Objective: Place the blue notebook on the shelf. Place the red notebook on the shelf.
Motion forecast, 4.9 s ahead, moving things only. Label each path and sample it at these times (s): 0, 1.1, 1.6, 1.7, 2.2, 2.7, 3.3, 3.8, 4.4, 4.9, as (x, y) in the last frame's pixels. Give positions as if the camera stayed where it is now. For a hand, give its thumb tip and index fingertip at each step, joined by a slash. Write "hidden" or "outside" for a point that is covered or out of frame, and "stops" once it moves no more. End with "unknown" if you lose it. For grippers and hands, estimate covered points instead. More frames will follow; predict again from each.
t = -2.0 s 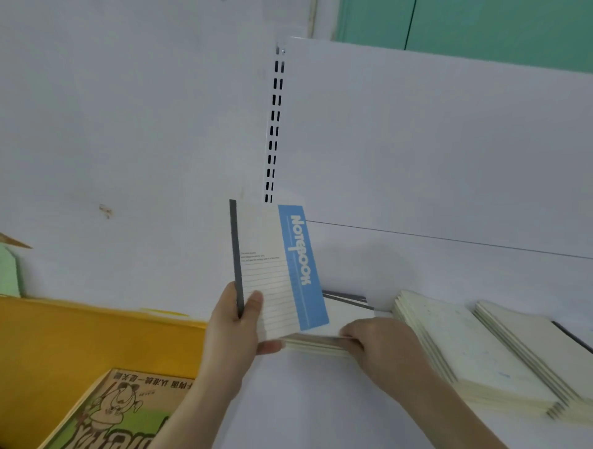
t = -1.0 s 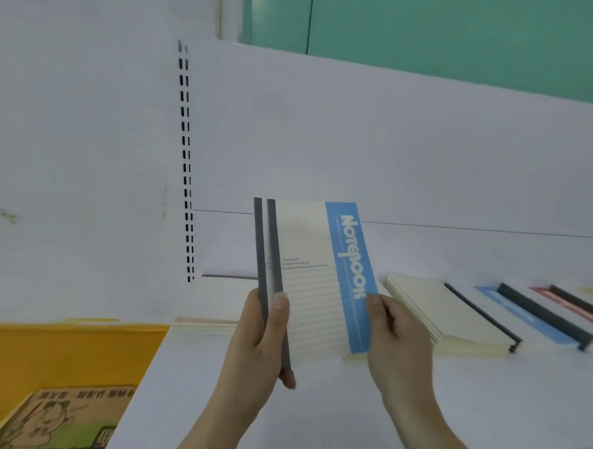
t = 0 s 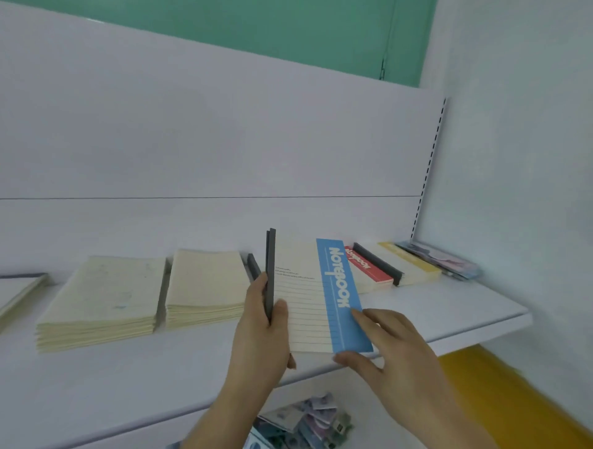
blue-striped notebook: (315, 294) (285, 275) (286, 275) (287, 275) (283, 269) stops
red-striped notebook: (14, 292) (14, 292) (14, 292) (14, 292) (14, 292) (14, 292) outside outside outside outside
left hand: (278, 298)/(274, 270) (290, 295)/(267, 291) (302, 289)/(270, 279) (301, 286)/(270, 272) (199, 299)/(178, 290) outside outside outside outside outside
right hand: (337, 351)/(349, 300) (318, 288)/(309, 269) (322, 286)/(309, 267) (319, 283)/(309, 262) (223, 316)/(225, 281) outside outside outside outside outside

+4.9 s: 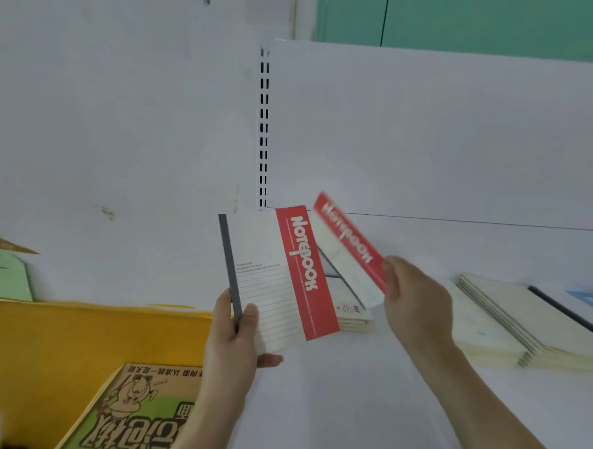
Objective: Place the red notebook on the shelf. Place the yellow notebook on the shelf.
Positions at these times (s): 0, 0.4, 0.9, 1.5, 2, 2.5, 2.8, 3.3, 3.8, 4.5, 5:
red-striped notebook: (350, 252) (335, 278) (433, 309) outside outside outside outside outside outside stops
left hand: (253, 305)/(246, 279) (284, 300)/(288, 277) (390, 332)/(398, 299) outside outside outside outside outside outside (592, 436)/(528, 386) (369, 334)/(338, 304)
right hand: (387, 267)/(383, 266) (390, 301)/(376, 306) (496, 354)/(489, 326) outside outside outside outside outside outside outside/(572, 391) (390, 329)/(380, 288)

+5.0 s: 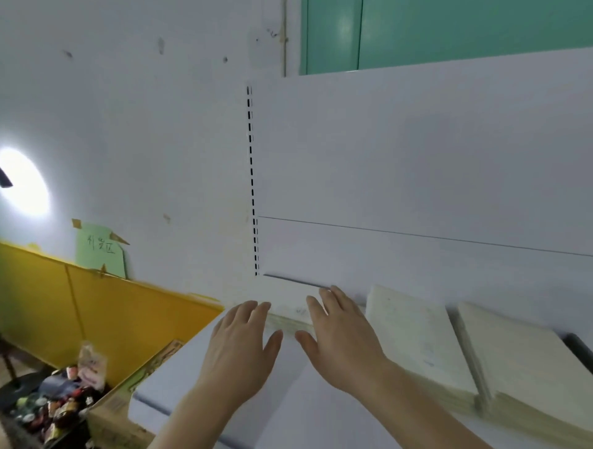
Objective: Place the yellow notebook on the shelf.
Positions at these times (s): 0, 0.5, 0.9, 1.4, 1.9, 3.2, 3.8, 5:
yellow-striped notebook: (285, 298) (285, 298) (288, 285) (267, 269) (254, 283) hidden hidden hidden
yellow-striped notebook: hidden hidden (251, 291) (251, 291) (276, 266) outside hidden outside
left hand: (280, 325)/(268, 296) (264, 317)/(263, 292) (253, 294)/(220, 246) (224, 278)/(224, 264) (210, 291)/(209, 274) outside unknown
right hand: (299, 324)/(310, 288) (290, 324)/(295, 310) (298, 301)/(294, 295) (295, 284)/(301, 268) (307, 285)/(305, 278) outside unknown

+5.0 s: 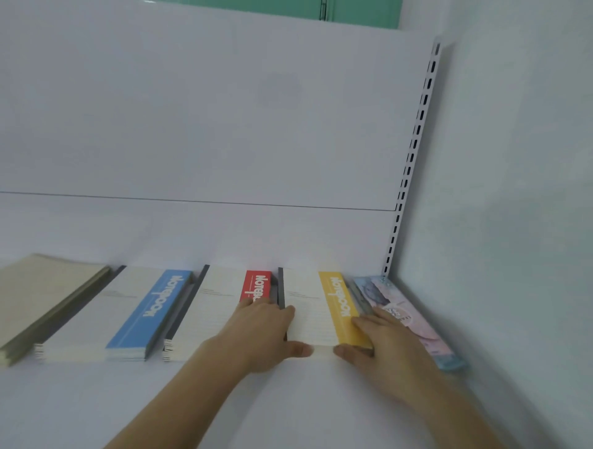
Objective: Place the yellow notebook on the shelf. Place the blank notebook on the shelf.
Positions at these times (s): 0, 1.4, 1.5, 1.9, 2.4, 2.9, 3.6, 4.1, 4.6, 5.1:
yellow-striped notebook: (317, 307) hidden hidden hidden hidden hidden hidden hidden hidden (269, 305)
left hand: (310, 345)/(281, 329) outside outside outside outside outside outside outside outside outside
right hand: (334, 343)/(346, 316) outside outside outside outside outside outside outside outside outside

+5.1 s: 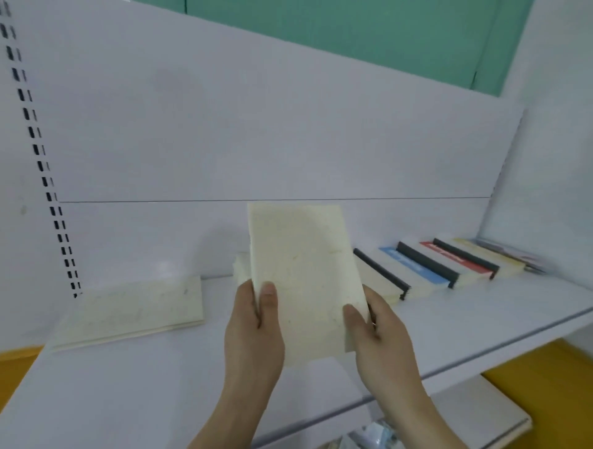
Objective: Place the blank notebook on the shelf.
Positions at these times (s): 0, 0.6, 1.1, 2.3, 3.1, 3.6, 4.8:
plain cream notebook: (304, 280) (397, 260) (365, 267) (359, 267) stops
cream notebook with faint marks: (132, 310) (132, 310) (132, 310) (132, 310) (150, 280) (115, 287) (39, 266)
cream notebook with faint marks: hidden hidden hidden hidden (142, 323) (175, 294) (64, 282)
left hand: (265, 281)/(276, 289) (367, 263)/(344, 257) (337, 263)/(322, 274) (184, 308)/(161, 293) (107, 295)/(86, 291) (59, 320)/(43, 293) (34, 308)/(53, 293)
right hand: (350, 304)/(344, 283) (409, 270)/(410, 249) (393, 267)/(385, 281) (245, 314)/(244, 289) (185, 315)/(183, 312) (183, 310)/(179, 292) (66, 348)/(72, 319)

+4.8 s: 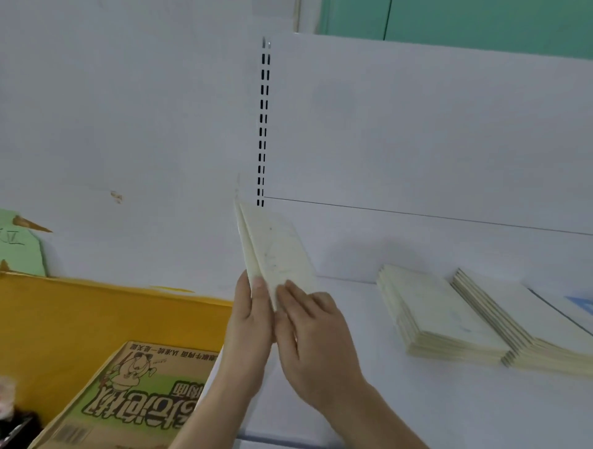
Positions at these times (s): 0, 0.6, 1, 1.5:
cream notebook with faint marks: (278, 259) (401, 281) (457, 286) (443, 303)
left hand: (264, 274)/(271, 265) (370, 280)/(376, 269) (427, 281)/(411, 281) (414, 277)/(395, 289)
right hand: (280, 309)/(277, 288) (448, 320)/(457, 291) (507, 311)/(510, 286) (489, 324)/(481, 333)

